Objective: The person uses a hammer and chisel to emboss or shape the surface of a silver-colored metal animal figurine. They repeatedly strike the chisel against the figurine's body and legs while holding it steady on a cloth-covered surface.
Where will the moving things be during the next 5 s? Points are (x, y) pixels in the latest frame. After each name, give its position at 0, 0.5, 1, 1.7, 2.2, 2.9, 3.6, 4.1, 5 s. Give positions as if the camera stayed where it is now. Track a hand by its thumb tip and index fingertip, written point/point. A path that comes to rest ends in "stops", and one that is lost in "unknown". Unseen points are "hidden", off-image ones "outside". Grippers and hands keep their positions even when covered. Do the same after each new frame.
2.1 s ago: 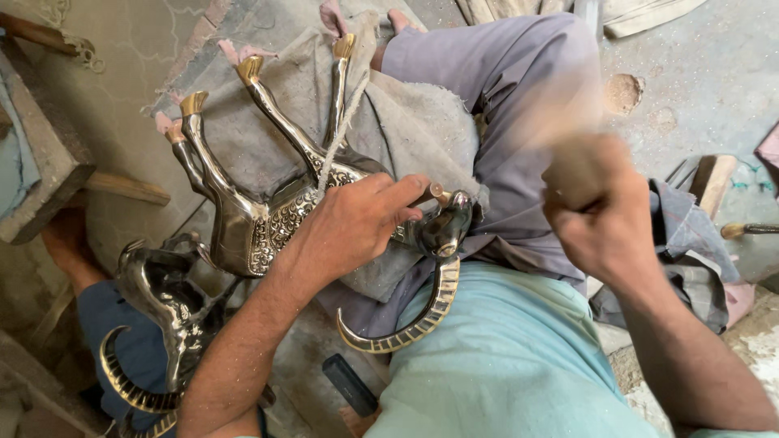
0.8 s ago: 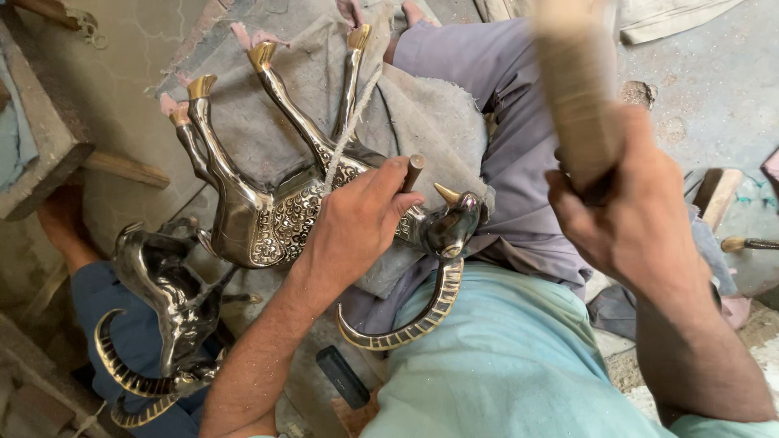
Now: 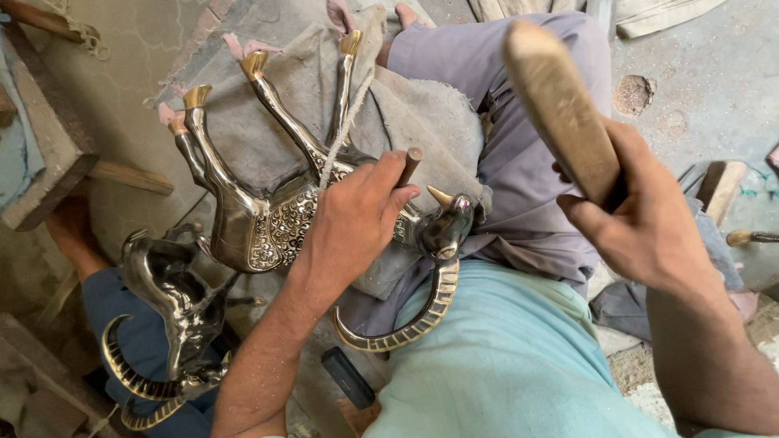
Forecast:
wooden block mallet: (567, 119) (561, 96) (530, 123) (554, 139) (562, 168) (560, 184) (570, 139) (534, 178) (641, 104)
small metal chisel: (408, 168) (410, 164) (413, 168) (418, 175) (408, 177) (390, 167) (434, 168) (439, 165) (420, 157)
left hand: (415, 190)/(402, 162) (415, 190)/(406, 160) (419, 194)/(409, 160) (421, 197)/(416, 163) (412, 189)/(413, 162) (408, 182)/(391, 156) (428, 190)/(428, 160) (433, 190)/(432, 158) (425, 181)/(418, 152)
right hand: (564, 205)/(586, 121) (587, 160)/(590, 90) (577, 171)/(571, 117) (571, 214)/(568, 156) (596, 182)/(584, 136) (598, 193)/(574, 156) (562, 196)/(582, 143) (566, 216)/(569, 171) (573, 181)/(584, 131)

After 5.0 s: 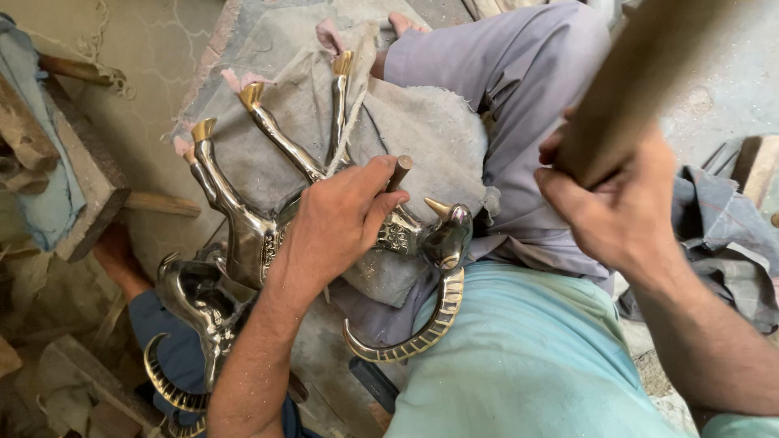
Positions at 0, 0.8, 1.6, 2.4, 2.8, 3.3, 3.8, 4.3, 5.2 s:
wooden block mallet: (627, 91) (570, 88) (544, 135) (582, 135) (544, 133) (516, 171) (532, 168) (575, 144) (573, 173)
small metal chisel: (399, 173) (408, 169) (420, 174) (347, 175) (388, 192) (393, 196) (406, 191) (417, 188) (416, 195)
left hand: (407, 195)/(396, 168) (412, 192)/(402, 165) (416, 199)/(410, 171) (373, 189)/(361, 155) (385, 210)/(389, 174) (399, 211)/(394, 173) (406, 213)/(402, 179) (409, 212)/(410, 180) (410, 220)/(415, 186)
right hand: (563, 178)/(570, 125) (548, 164)/(547, 112) (551, 181)/(558, 132) (563, 210)/(603, 164) (567, 206)/(580, 118) (558, 193)/(550, 115) (577, 192)/(550, 132) (561, 216)/(557, 158) (556, 222)/(559, 162)

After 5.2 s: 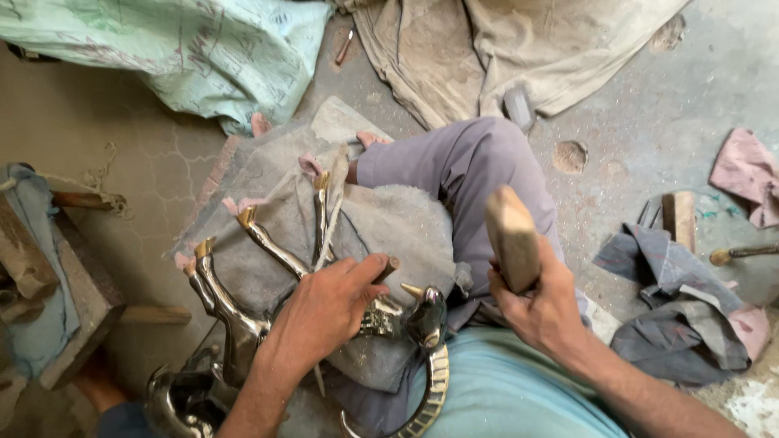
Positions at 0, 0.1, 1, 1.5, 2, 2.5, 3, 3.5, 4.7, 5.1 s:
wooden block mallet: (514, 240) (478, 254) (514, 254) (530, 233) (543, 206) (542, 210) (409, 254) (409, 293) (370, 315) (379, 324)
small metal chisel: (386, 268) (383, 268) (398, 268) (265, 402) (299, 390) (309, 321) (341, 312) (339, 310) hidden hidden
left hand: (383, 290)/(384, 261) (383, 283)/(382, 260) (368, 275)/(395, 261) (292, 388)/(271, 388) (318, 382)/(300, 378) (337, 325)/(307, 311) (356, 315)/(330, 310) (356, 314)/(330, 303) (372, 316)/(347, 310) (378, 311)/(365, 297)
right hand: (509, 282)/(500, 232) (513, 279)/(502, 229) (508, 294)/(519, 260) (512, 255)/(531, 231) (519, 234)/(533, 211) (518, 244)/(532, 221) (457, 246)/(416, 245) (438, 283)/(405, 269) (409, 305)/(357, 288) (421, 299)/(351, 280)

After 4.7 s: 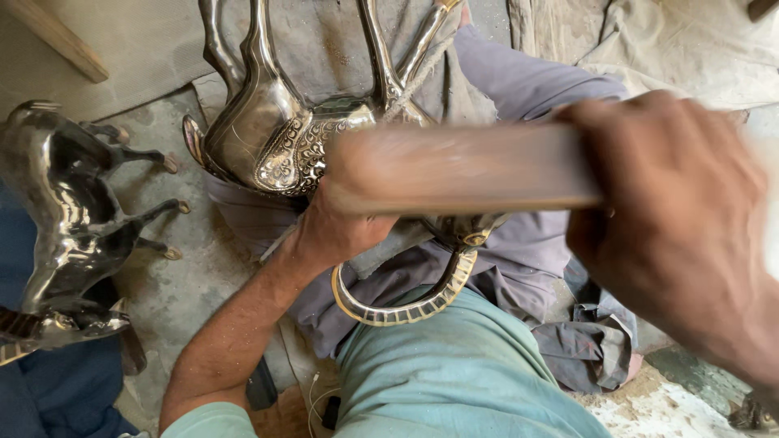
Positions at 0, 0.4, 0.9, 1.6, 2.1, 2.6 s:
wooden block mallet: (511, 168) (519, 182) (516, 179) (477, 226) (506, 175) (402, 282)
left hand: (412, 197)/(405, 171) (410, 200)/(411, 176) (406, 205)/(411, 188) (411, 201)/(421, 186) (414, 208)/(406, 189) (415, 225)/(411, 186)
right hand: (568, 180)/(562, 119) (596, 178)/(586, 98) (596, 196)/(586, 126) (534, 175)/(545, 98) (603, 212)/(587, 140) (537, 199)/(525, 142)

